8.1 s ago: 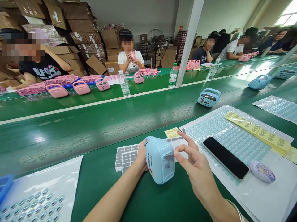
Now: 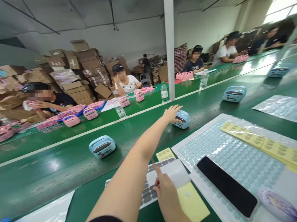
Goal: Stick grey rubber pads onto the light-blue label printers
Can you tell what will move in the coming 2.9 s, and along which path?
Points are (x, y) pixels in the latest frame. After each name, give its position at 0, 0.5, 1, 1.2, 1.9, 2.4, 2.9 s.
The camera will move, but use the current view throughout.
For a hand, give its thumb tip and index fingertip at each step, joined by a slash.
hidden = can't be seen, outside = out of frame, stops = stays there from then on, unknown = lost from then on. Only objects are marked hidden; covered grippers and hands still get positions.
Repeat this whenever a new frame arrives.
light-blue label printer: (181, 119) (143, 136) (140, 185) (140, 184) stops
grey rubber pad: hidden (161, 163) (152, 187) (151, 187) (152, 186) (152, 183) (152, 182)
left hand: (182, 122)/(182, 107) (139, 126)/(139, 135) (134, 163)/(135, 171) stops
right hand: (161, 189)/(153, 166) (164, 161)/(164, 165) (158, 181)/(158, 188) (158, 181)/(157, 187) (157, 179)/(156, 184) stops

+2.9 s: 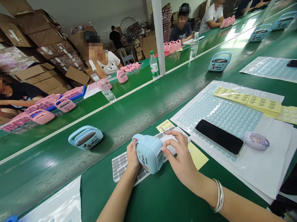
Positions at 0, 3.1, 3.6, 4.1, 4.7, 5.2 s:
light-blue label printer: (148, 153) hidden hidden (123, 130) (121, 130) (120, 130)
grey rubber pad: (159, 150) (105, 121) (109, 127) (138, 120) (145, 120) (142, 121)
grey rubber pad: hidden (127, 165) (129, 167) (155, 143) stops
right hand: (165, 147)/(163, 151) (118, 173)/(119, 93) (128, 148)/(124, 93) (149, 115)/(146, 118) (153, 104)/(153, 116) (150, 107)/(149, 118)

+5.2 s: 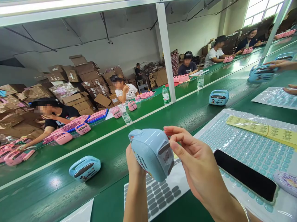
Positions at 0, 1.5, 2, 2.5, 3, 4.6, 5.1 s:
light-blue label printer: (152, 154) (159, 154) outside outside (136, 140) (123, 145) (123, 145)
grey rubber pad: (170, 167) (172, 174) hidden hidden hidden hidden hidden
grey rubber pad: hidden hidden hidden hidden hidden (227, 178) (219, 174)
right hand: (169, 139)/(168, 147) (166, 136)/(161, 133) (203, 171)/(195, 175) outside (178, 187)/(177, 189) (242, 184)/(223, 171) unknown

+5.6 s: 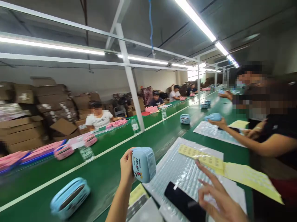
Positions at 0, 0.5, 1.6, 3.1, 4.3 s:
light-blue label printer: (143, 164) outside outside outside hidden
grey rubber pad: (134, 219) (114, 215) outside outside outside
grey rubber pad: hidden (123, 166) (121, 165) (124, 163) (104, 168)
left hand: (134, 149)/(137, 149) (75, 190)/(92, 179) (77, 188)/(94, 179) (74, 191)/(90, 181) unknown
right hand: (197, 194)/(199, 203) (115, 200)/(122, 212) (110, 209)/outside (112, 211)/outside outside/(91, 209)

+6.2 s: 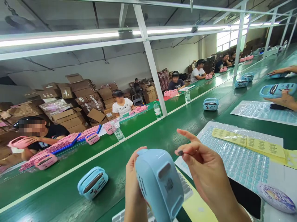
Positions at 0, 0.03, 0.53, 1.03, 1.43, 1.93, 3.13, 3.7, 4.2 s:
light-blue label printer: (159, 184) (156, 182) (138, 168) (139, 168) (147, 173) (146, 173) (144, 177) (144, 179) (144, 180)
grey rubber pad: (164, 170) (161, 169) (133, 153) (136, 152) (154, 160) (154, 160) (142, 164) (140, 163) (138, 161)
grey rubber pad: (181, 153) (181, 153) (165, 183) (158, 190) (163, 192) (163, 190) (161, 195) (157, 197) (157, 196)
left hand: (149, 152)/(145, 149) (147, 152)/(142, 149) (121, 153)/(125, 156) (129, 154)/(127, 159) (130, 152)/(131, 149) (128, 151)/(132, 149) (129, 152)/(136, 158) unknown
right hand: (178, 152)/(182, 154) (179, 151)/(185, 157) (165, 185)/(173, 188) (160, 183)/(167, 193) (168, 184)/(172, 192) (165, 181)/(168, 188) (162, 202)/(146, 150) (163, 190)/(148, 151) (152, 208)/(148, 149)

